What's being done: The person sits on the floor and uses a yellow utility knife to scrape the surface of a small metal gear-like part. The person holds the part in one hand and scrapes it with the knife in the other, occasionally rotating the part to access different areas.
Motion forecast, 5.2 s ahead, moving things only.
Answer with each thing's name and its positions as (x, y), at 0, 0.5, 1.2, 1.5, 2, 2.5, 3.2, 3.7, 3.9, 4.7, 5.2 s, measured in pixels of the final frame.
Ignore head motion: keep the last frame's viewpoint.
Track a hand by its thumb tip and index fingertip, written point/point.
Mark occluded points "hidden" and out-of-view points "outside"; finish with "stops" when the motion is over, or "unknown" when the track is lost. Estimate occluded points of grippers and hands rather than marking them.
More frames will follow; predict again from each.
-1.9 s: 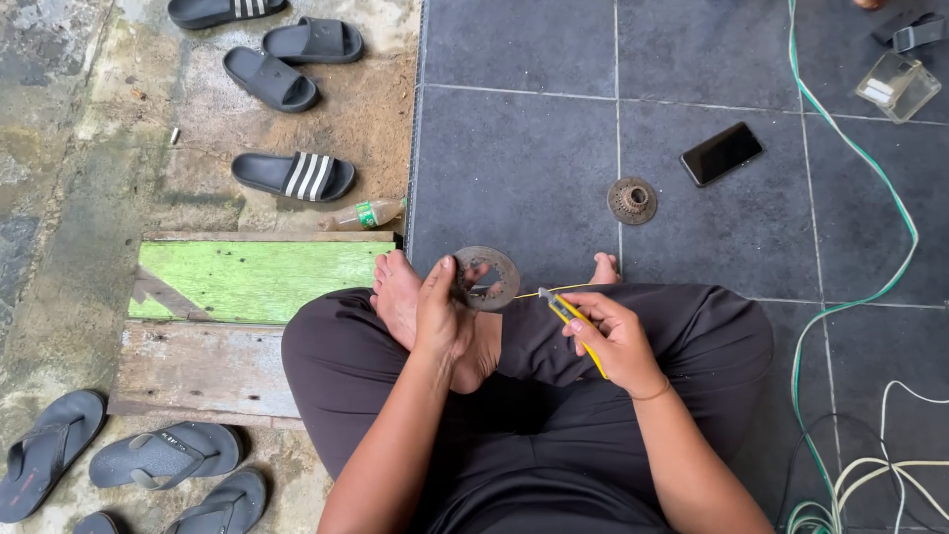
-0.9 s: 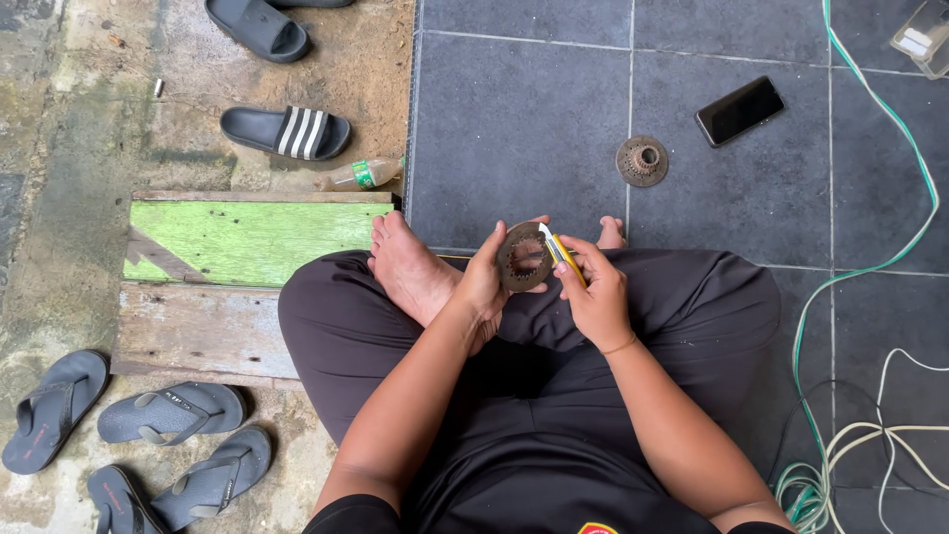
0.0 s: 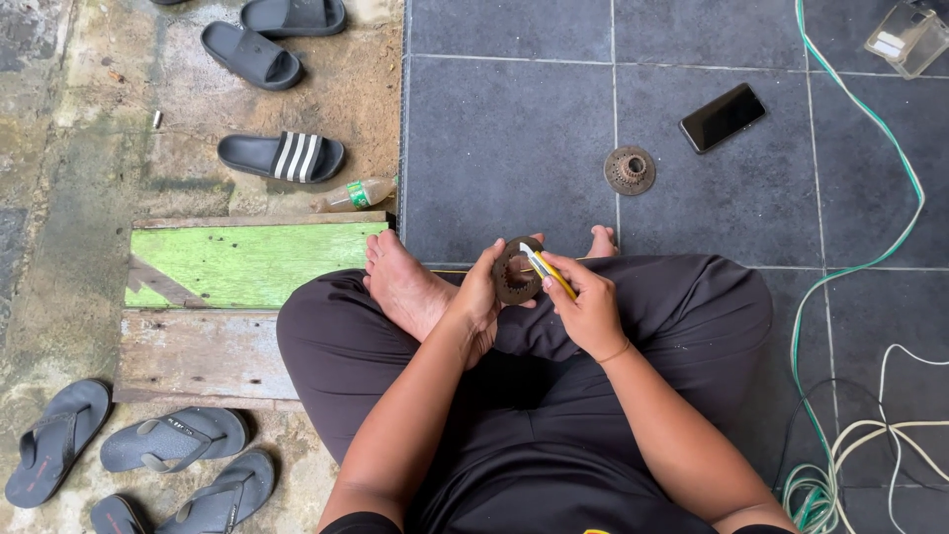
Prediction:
left hand: (505, 236)/(525, 245) (507, 234)/(541, 249) (506, 239)/(540, 245) (506, 235)/(538, 242) (501, 241)/(524, 237) (509, 240)/(534, 241) (510, 239)/(527, 243) (513, 233)/(543, 258) (511, 236)/(536, 245) stops

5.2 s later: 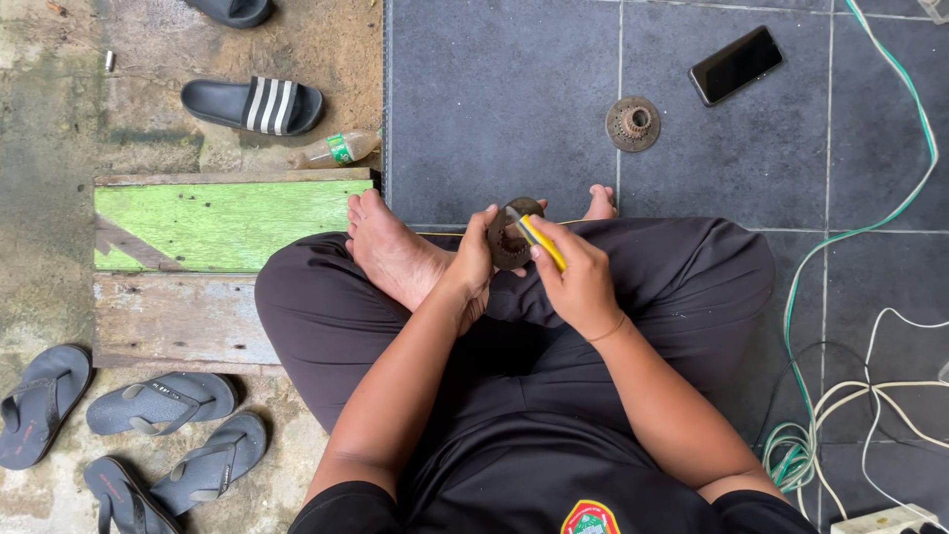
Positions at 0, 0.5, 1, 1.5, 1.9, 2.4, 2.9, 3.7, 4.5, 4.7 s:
yellow utility knife: (540, 240) (549, 233) (537, 244) (546, 233) (539, 239) (550, 232) (525, 252) (533, 241) stops
right hand: (532, 245)/(526, 218) (547, 236)/(541, 209) (529, 246)/(521, 221) (545, 237)/(538, 210) (536, 241)/(526, 215) (548, 234)/(539, 209) (522, 255)/(509, 233) (536, 246)/(521, 223) stops

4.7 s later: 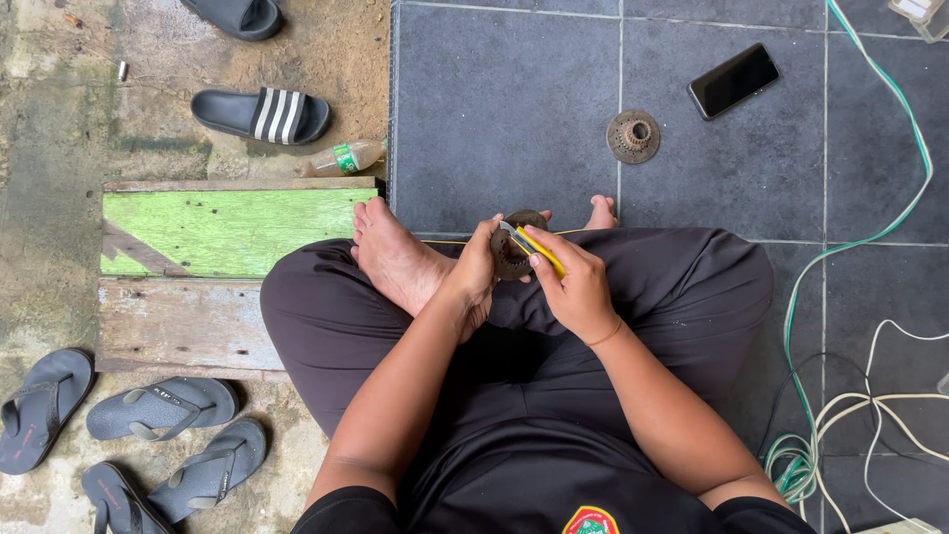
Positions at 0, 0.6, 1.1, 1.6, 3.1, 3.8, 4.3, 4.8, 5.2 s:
yellow utility knife: (537, 249) (552, 240) (555, 239) (547, 244) (533, 257) (551, 242) (552, 243) (547, 251) (542, 255)
left hand: (502, 207)/(538, 224) (502, 207)/(544, 226) (500, 208)/(544, 232) (505, 208)/(543, 226) (501, 203)/(539, 223) (497, 204)/(537, 218) (518, 212)/(535, 218) stops
right hand: (534, 250)/(522, 229) (552, 244)/(544, 220) (555, 243)/(549, 218) (547, 248)/(539, 224) (530, 260)/(517, 237) (550, 247)/(542, 220) (550, 246)/(542, 222) (542, 251)/(532, 228) (536, 255)/(524, 232)

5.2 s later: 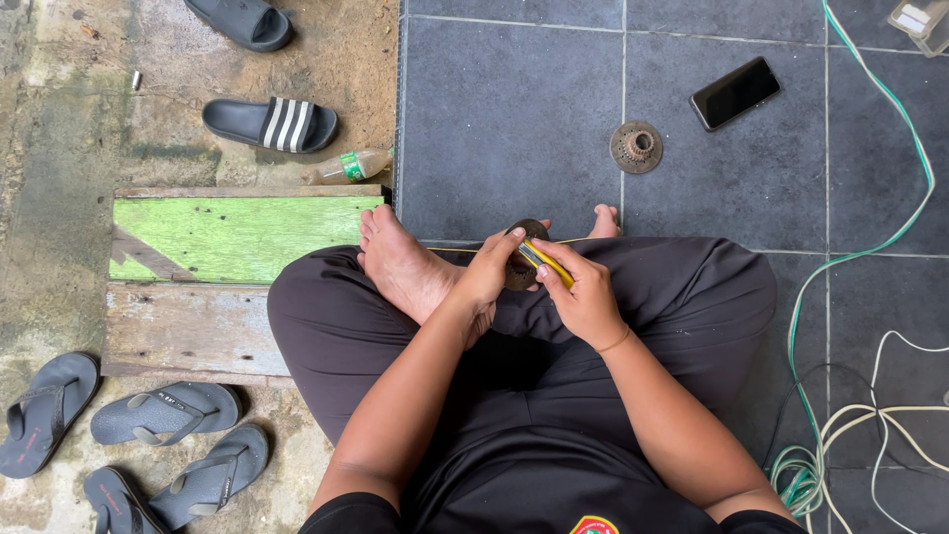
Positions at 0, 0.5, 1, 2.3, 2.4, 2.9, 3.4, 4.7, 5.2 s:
yellow utility knife: (546, 263) (557, 248) (557, 248) (543, 258) (546, 259) (560, 247) (541, 262) (549, 257) (557, 249)
left hand: (523, 225)/(540, 231) (518, 216)/(539, 220) (502, 214)/(541, 221) stops
right hand: (540, 263)/(528, 240) (557, 252)/(549, 228) (556, 251)/(549, 222) (537, 262)/(528, 236) (540, 262)/(533, 235) (555, 252)/(552, 226) (536, 269)/(530, 245) (543, 263)/(534, 239) (556, 256)/(547, 231)

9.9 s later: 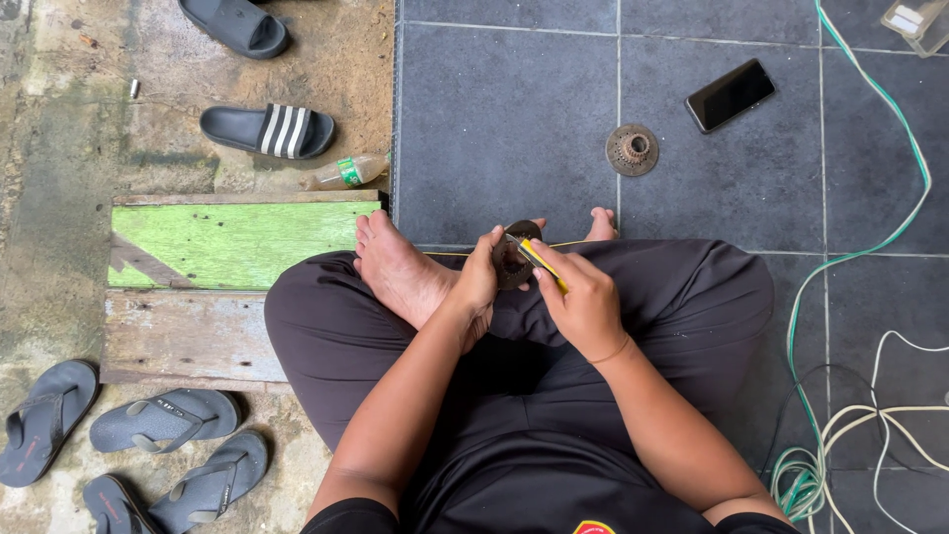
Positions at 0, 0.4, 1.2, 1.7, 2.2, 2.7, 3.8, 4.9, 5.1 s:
left hand: (508, 221)/(539, 236) (508, 219)/(535, 229) (522, 236)/(538, 225) (523, 239)/(541, 230) (527, 237)/(540, 228) (499, 218)/(543, 226) stops
right hand: (538, 270)/(528, 243) (549, 266)/(542, 238) (544, 267)/(536, 240) (543, 269)/(533, 244) (553, 262)/(545, 234) (551, 260)/(544, 231) (535, 274)/(526, 249) (542, 269)/(534, 242) (546, 264)/(538, 238)

